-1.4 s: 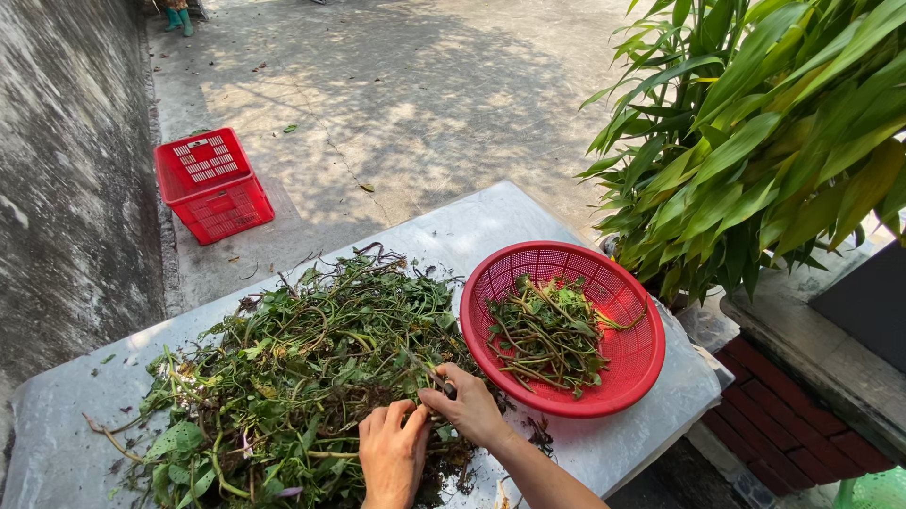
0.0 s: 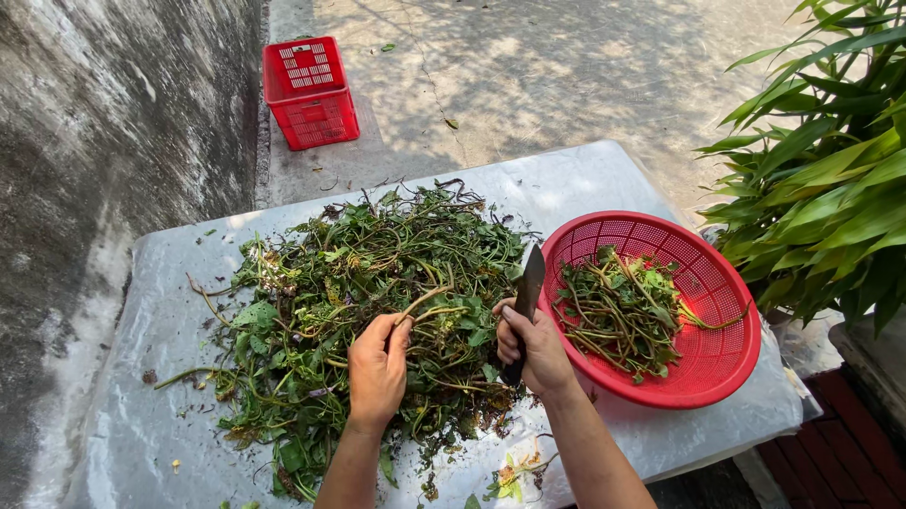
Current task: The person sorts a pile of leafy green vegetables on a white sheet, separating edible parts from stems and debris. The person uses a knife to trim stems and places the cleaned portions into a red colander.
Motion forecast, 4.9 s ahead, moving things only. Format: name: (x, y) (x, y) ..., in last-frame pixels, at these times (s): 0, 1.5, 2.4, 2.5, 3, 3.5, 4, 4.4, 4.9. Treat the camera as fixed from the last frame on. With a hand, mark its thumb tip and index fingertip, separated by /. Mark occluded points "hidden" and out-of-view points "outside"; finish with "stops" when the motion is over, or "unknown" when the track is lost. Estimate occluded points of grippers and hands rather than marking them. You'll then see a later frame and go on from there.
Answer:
small knife with dark handle: (525, 304) (486, 323) (589, 294) (630, 281) (465, 344) (449, 349) (514, 276) (541, 293) (477, 301)
tan vegetable stem: (422, 300) (475, 314) hidden hidden hidden hidden hidden hidden hidden
leafy yellow-green stem: hidden hidden hidden hidden (375, 300) (398, 308) (474, 319) (440, 316) (455, 333)
left hand: (406, 325)/(410, 322) (444, 334)/(461, 341) (469, 409)/(448, 399) (472, 446)/(458, 409) (350, 305)/(366, 295) (365, 297)/(387, 289) (447, 345)/(454, 348) (424, 324)/(441, 329) (444, 354)/(459, 355)
right hand: (508, 308)/(497, 310) (499, 338)/(504, 310) (592, 307)/(621, 280) (607, 306)/(636, 276) (474, 340)/(455, 342) (474, 342)/(432, 320) (522, 290)/(537, 282) (556, 305)/(543, 275) (490, 315)/(504, 297)

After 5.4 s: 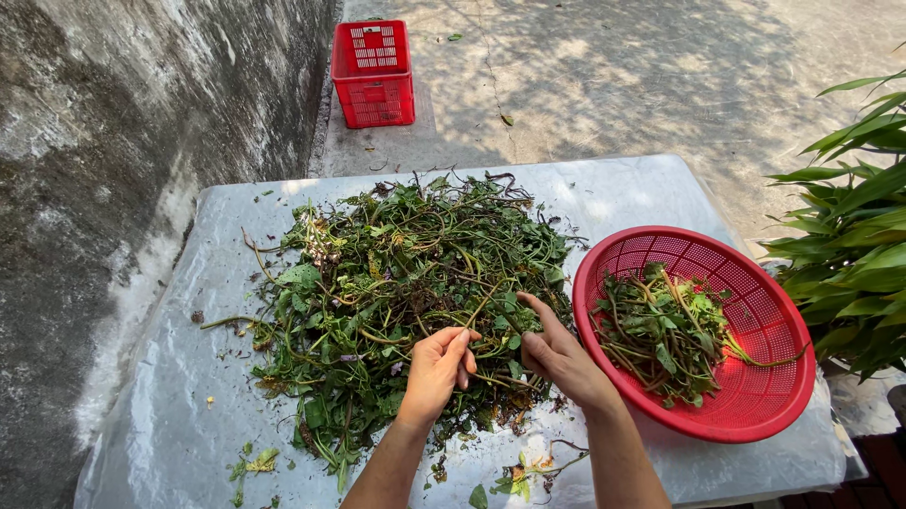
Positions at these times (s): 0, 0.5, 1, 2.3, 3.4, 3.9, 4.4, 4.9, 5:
small knife with dark handle: (500, 308) (489, 322) (618, 278) (646, 284) (552, 295) (572, 285) (626, 294) (574, 289) (589, 278)
leafy yellow-green stem: (481, 307) (389, 323) hidden hidden hidden hidden hidden hidden hidden
long dark green stem: hidden hidden hidden (534, 281) (515, 243) (534, 288) (541, 294) (533, 313) (545, 325)
left hand: (465, 333)/(480, 339) (385, 315)/(399, 314) (400, 322)/(404, 312) (465, 315)/(458, 278) (497, 274)/(505, 283) (503, 315)/(502, 310) (505, 313)/(503, 312) (490, 329)/(488, 327) (506, 346)/(505, 345)
right hand: (529, 338)/(523, 308) (502, 336)/(512, 291) (622, 296)/(655, 269) (616, 286)/(603, 290) (564, 303)/(552, 285) (571, 295)/(572, 276) (633, 302)/(605, 288) (577, 305)/(589, 294) (594, 292)/(605, 289)

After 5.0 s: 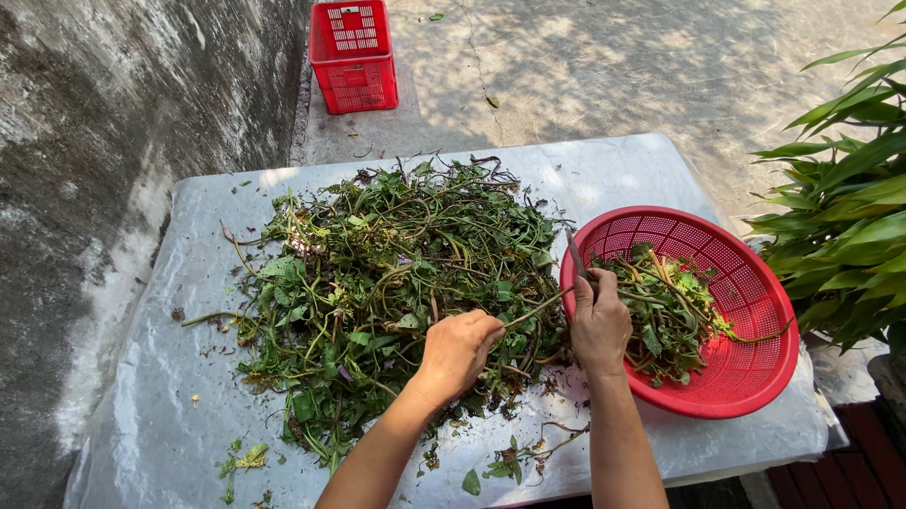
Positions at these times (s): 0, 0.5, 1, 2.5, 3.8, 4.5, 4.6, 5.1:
small knife with dark handle: (578, 262) (509, 311) (610, 275) (569, 275) (623, 241) (633, 259) (599, 267) (597, 266)
long thin green stem: hidden hidden hidden (529, 292) (561, 225) (538, 246) (548, 248) (537, 244)
left hand: (496, 333)/(495, 331) (502, 324)/(504, 314) (499, 345)/(496, 342) (494, 307)/(497, 299) (449, 303)/(426, 252) (420, 265)/(417, 233) (423, 297)/(412, 239) (484, 270)/(485, 264)
right hand: (582, 275)/(593, 272) (524, 327)/(526, 304) (606, 274)/(603, 277) (576, 295)/(581, 284) (632, 255)/(613, 246) (648, 268)/(616, 279) (617, 273)/(588, 282) (602, 275)/(598, 259)

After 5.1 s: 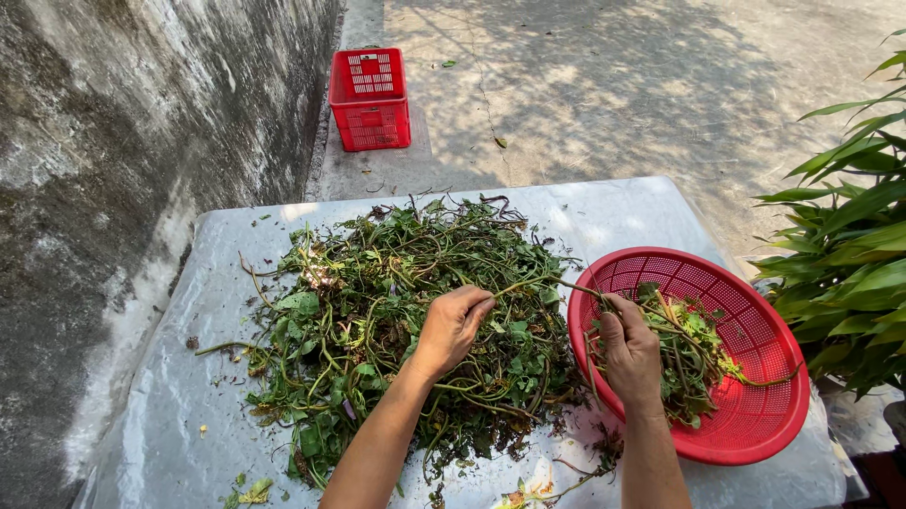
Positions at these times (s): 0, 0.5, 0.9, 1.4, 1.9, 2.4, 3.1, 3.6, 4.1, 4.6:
small knife with dark handle: (604, 304) (632, 289) (530, 309) (573, 292) (646, 286) (509, 336) (500, 348) (586, 318) (459, 386) (589, 261)
long thin green stem: (545, 281) (594, 352) hidden hidden hidden hidden hidden hidden hidden hidden
leafy green shoot: hidden hidden (500, 313) (525, 307) (519, 333) (494, 337) (516, 349) (551, 313) hidden hidden
left hand: (492, 305)/(493, 300) (474, 338)/(474, 331) (476, 341)/(467, 319) (447, 327)/(441, 290) (503, 358)/(497, 361) (487, 349)/(487, 338) (501, 359)/(504, 350) (410, 345)/(401, 314) (351, 386)/(346, 372) (387, 373)/(381, 358)
right hand: (609, 313)/(605, 297) (634, 306)/(642, 278) (541, 326)/(545, 304) (581, 316)/(566, 295) (641, 297)/(674, 292) (525, 349)/(531, 328) (521, 363)/(519, 342) (593, 324)/(589, 314) (475, 400)/(478, 371) (558, 284)/(561, 286)

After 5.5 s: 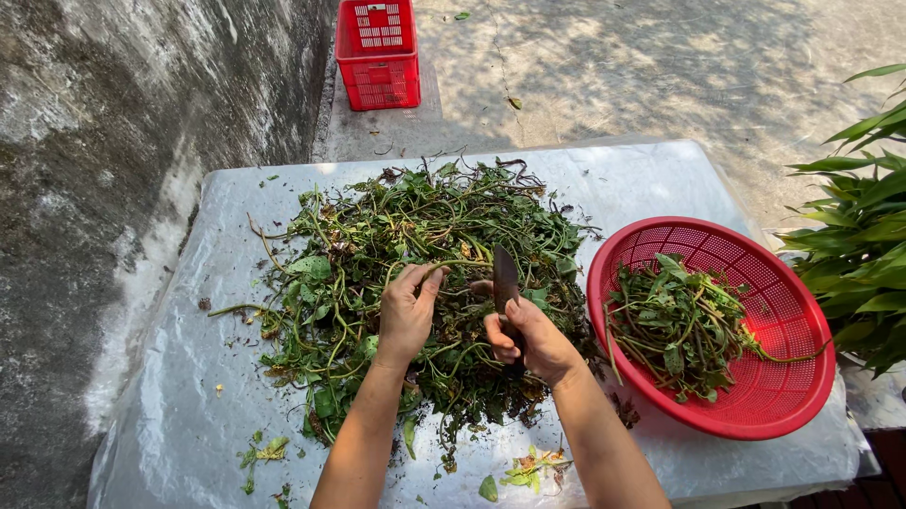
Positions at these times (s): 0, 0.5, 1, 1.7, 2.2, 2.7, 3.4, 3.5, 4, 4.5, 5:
small knife with dark handle: (505, 290) (513, 281) (547, 271) (500, 304) (610, 264) (509, 325) (521, 349) (551, 329) (529, 325) (502, 319) (509, 295)
thick curved yellowish stem: (456, 263) (415, 241) (491, 310) (459, 304) (523, 324) (498, 338) (558, 338) hidden hidden hidden hidden
short bent green stem: hidden hidden hidden hidden hidden hidden hidden hidden (493, 272) (464, 283) (484, 283)
left hand: (437, 272)/(440, 266) (401, 261)/(411, 258) (471, 329)/(476, 328) (457, 328)/(446, 302) (496, 350)/(501, 354) (489, 339)/(503, 340) (526, 357)/(527, 349) (525, 348)/(517, 339) (485, 300)/(482, 291) (438, 293)/(444, 284) (469, 307)/(479, 296)
right hand: (513, 304)/(480, 295) (533, 294)/(518, 255) (550, 289)/(570, 268) (512, 316)/(520, 291) (612, 275)/(628, 265) (521, 341)/(531, 313) (551, 360)/(550, 330) (570, 343)/(571, 322) (617, 317)/(620, 287) (519, 335)/(517, 277) (523, 308)/(519, 286)

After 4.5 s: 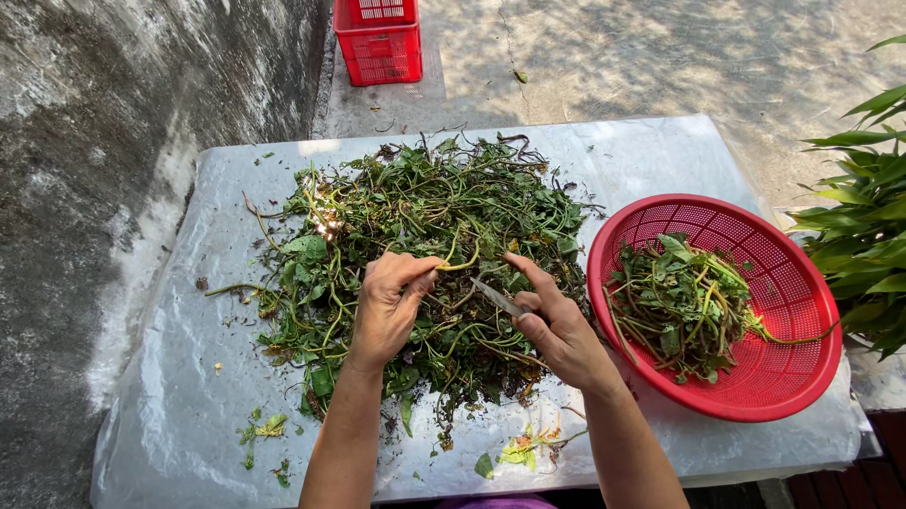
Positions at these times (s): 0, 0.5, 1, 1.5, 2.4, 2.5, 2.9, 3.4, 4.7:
small knife with dark handle: (500, 300) (508, 276) (631, 251) (540, 275) (493, 305) (504, 294) (620, 239) (483, 306) (664, 260)
short bent green stem: (462, 263) (483, 263) (480, 280) hidden hidden hidden hidden hidden hidden
left hand: (435, 273)/(441, 264) (468, 287)/(478, 276) (470, 295)/(478, 301) (511, 313)/(510, 309) (479, 305)/(482, 295) (479, 305)/(477, 299) (459, 283)/(462, 281) (452, 279)/(469, 259) (547, 354)/(545, 353)
right hand: (516, 316)/(515, 257) (522, 289)/(518, 266) (636, 262)/(673, 230) (549, 292)/(568, 270) (513, 316)/(524, 294) (520, 309)/(531, 286) (627, 258)/(683, 241) (500, 322)/(503, 266) (665, 278)/(703, 266)

